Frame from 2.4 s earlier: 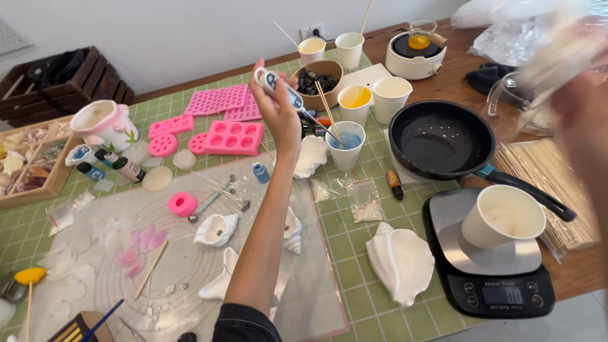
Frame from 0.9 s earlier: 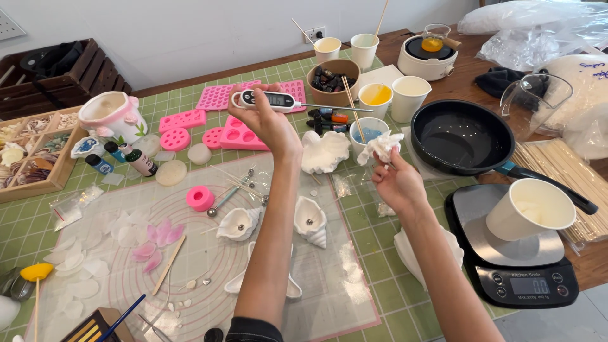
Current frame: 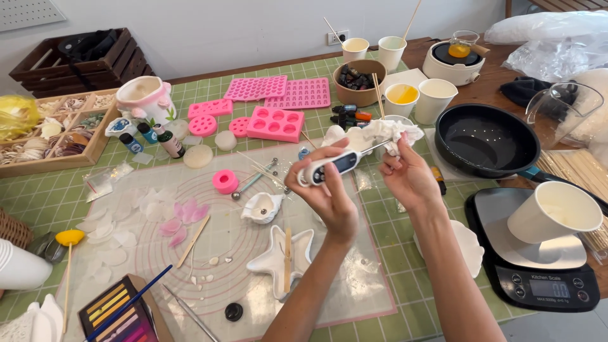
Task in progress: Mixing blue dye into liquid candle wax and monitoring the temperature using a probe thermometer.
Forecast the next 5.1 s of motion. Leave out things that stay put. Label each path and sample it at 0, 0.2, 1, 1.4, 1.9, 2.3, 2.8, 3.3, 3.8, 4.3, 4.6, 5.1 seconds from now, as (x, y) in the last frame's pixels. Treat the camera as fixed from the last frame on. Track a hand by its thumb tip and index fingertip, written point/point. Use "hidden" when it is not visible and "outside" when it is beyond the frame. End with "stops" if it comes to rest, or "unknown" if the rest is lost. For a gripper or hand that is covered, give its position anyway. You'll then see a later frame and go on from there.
white digital probe thermometer: (346, 162) (354, 172) (307, 183) (296, 197) (249, 191) (243, 193) (252, 194) (260, 200) (265, 210) (254, 207) stops
crumpled white tissue: (392, 133) (397, 132) (394, 154) (413, 157) (382, 221) (387, 203) (379, 206) stops
left hand: (331, 164)/(313, 159) (343, 179)/(323, 177) (279, 187)/(269, 185) (267, 198)/(254, 195) (220, 193)/(214, 192) (213, 197)/(206, 195) (226, 196)/(231, 190) (226, 201)/(216, 197) (232, 211)/(216, 204) (220, 210)/(203, 203) (218, 203)/(203, 194) (222, 202)/(205, 192)
right hand: (405, 139)/(400, 135) (408, 136)/(404, 132) (401, 161)/(397, 158) (422, 161)/(417, 156) (379, 226)/(393, 216) (389, 203)/(400, 188) (409, 180)/(394, 169) (375, 178)/(359, 172) (401, 179)/(393, 161) (394, 177)/(410, 151) (370, 198)/(407, 147) (367, 208)/(393, 147)

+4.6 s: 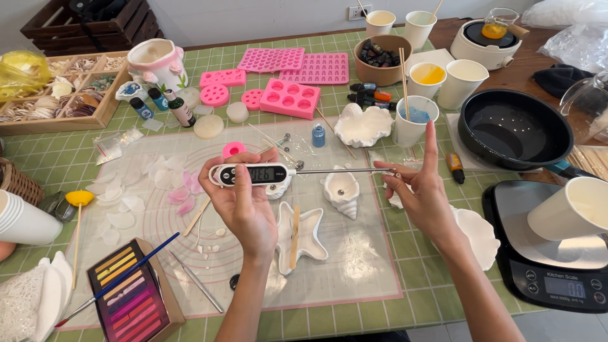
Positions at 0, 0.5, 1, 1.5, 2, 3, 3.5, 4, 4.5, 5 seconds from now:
white digital probe thermometer: (272, 174) (272, 176) (260, 173) (268, 173) (224, 184) outside (33, 219) (65, 225) stops
left hand: (237, 168)/(222, 158) (241, 167)/(223, 156) (226, 164)/(209, 153) (235, 162)/(219, 150) (179, 176)/(166, 162) outside (32, 232)/(18, 227) (44, 245)/(33, 243) (249, 132)/(240, 136) (407, 76)/(384, 64)
right hand: (390, 176)/(435, 124) (386, 186)/(420, 124) (380, 186)/(414, 123) (372, 191)/(390, 128) (339, 217)/(327, 144) (202, 213)/(185, 164) (276, 209)/(263, 179) (292, 203)/(281, 185) (391, 182)/(386, 181) (463, 160)/(476, 135)

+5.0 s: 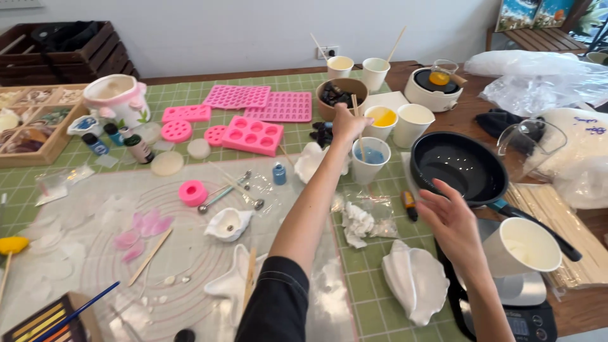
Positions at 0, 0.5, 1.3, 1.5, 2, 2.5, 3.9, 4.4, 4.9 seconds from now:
wooden stirring sticks: (358, 126) (374, 129) (377, 134) (380, 149) (378, 145) (359, 141) (387, 124) (378, 129) (384, 135)
left hand: (370, 118)/(349, 107) (382, 121)/(379, 125) (387, 128)/(382, 132) (390, 130)/(385, 135) (384, 129)/(378, 133) (364, 126)/(361, 132) (400, 102)/(396, 106) (388, 109)/(384, 112) (388, 130)/(386, 130)
right hand: (422, 206)/(433, 181) (361, 177)/(385, 146) (365, 176)/(385, 151) (367, 175)/(384, 152) (367, 171)/(384, 152) (368, 175)/(388, 147) (375, 175)/(387, 155) (365, 175)/(383, 150) (366, 176)/(384, 151)

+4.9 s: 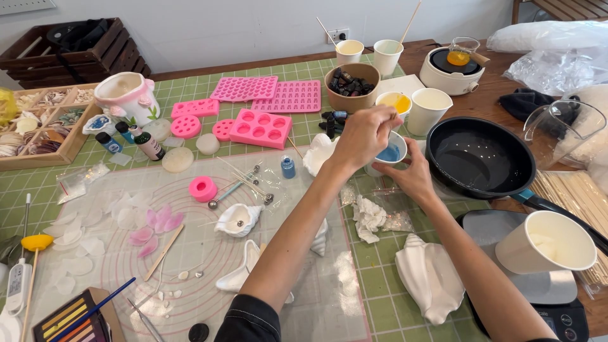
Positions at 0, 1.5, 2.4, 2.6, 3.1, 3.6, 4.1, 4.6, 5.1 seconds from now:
paper cup of blue wax: (388, 153) (384, 154) (386, 155) (391, 155) (399, 153) (386, 251) (351, 293) stops
wooden stirring sticks: (392, 123) (381, 121) (383, 121) (391, 134) (393, 127) (369, 236) (302, 309) (302, 306) (298, 284)
left hand: (396, 118)/(395, 117) (390, 105)/(382, 109) (392, 113)/(385, 115) (400, 116)/(395, 120) (399, 105)/(392, 113) (382, 212)/(371, 220) (306, 297)/(301, 304) (306, 297)/(301, 301) (299, 280)/(297, 286)
right hand: (376, 166)/(395, 140) (374, 169)/(396, 141) (375, 170)/(391, 143) (377, 169)/(392, 141) (383, 167)/(400, 138) (371, 276)/(382, 227) (343, 323)/(352, 268) (342, 326)/(353, 258) (343, 326)/(355, 260)

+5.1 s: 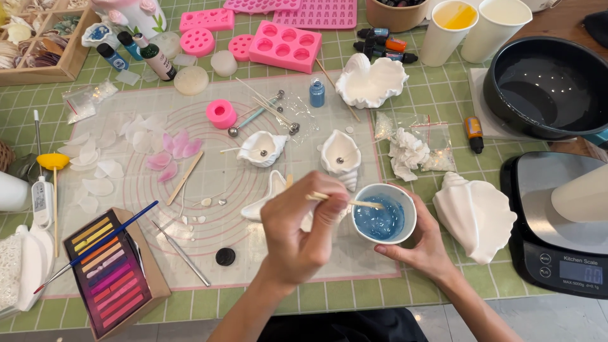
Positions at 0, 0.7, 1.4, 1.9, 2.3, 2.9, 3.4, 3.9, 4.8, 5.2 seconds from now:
paper cup of blue wax: (383, 216) (385, 215) (387, 215) (393, 220) (393, 223) hidden hidden hidden (406, 227) (404, 226)
wooden stirring sticks: (347, 200) (335, 198) (364, 186) (415, 146) (428, 142) (481, 170) (468, 207) (449, 201) (415, 190) (407, 189)
left hand: (349, 196)/(346, 203) (321, 188)/(327, 197) (375, 176)/(367, 183) (430, 150)/(411, 157) (441, 149)/(425, 153) (477, 184)/(462, 177) (475, 215)/(448, 212) (437, 232)/(433, 226) (425, 198)/(413, 198) (416, 193)/(400, 199)
right hand: (376, 250)/(391, 187) (379, 247)/(392, 188) (380, 247)/(393, 190) (379, 246)/(391, 193) (380, 245)/(391, 194) (383, 245)/(398, 200) (387, 244)/(397, 203) (391, 239)/(398, 214) (384, 249)/(399, 193) (384, 250)/(397, 196)

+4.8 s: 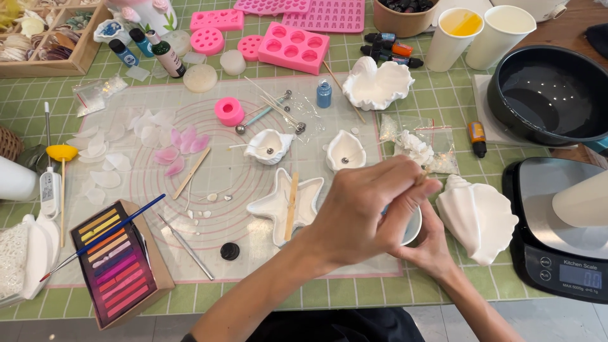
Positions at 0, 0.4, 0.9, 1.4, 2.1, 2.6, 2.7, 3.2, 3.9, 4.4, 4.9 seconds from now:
paper cup of blue wax: (407, 224) (405, 223) (397, 218) (393, 214) (399, 217) (396, 217) (390, 215) (396, 217) (393, 215) (388, 214) (401, 215)
wooden stirring sticks: (419, 181) (411, 180) (403, 165) (402, 154) (420, 173) (409, 171) (388, 163) (396, 177) (398, 167) (392, 160) (407, 194)
left hand: (428, 188)/(417, 189) (420, 184)/(404, 189) (414, 171)/(393, 178) (412, 162)/(394, 166) (427, 180)/(409, 181) (414, 183)/(408, 179) (401, 176)/(395, 174) (407, 186)/(402, 185) (407, 175)/(392, 177) (402, 166)/(383, 169) (414, 202)/(402, 199)

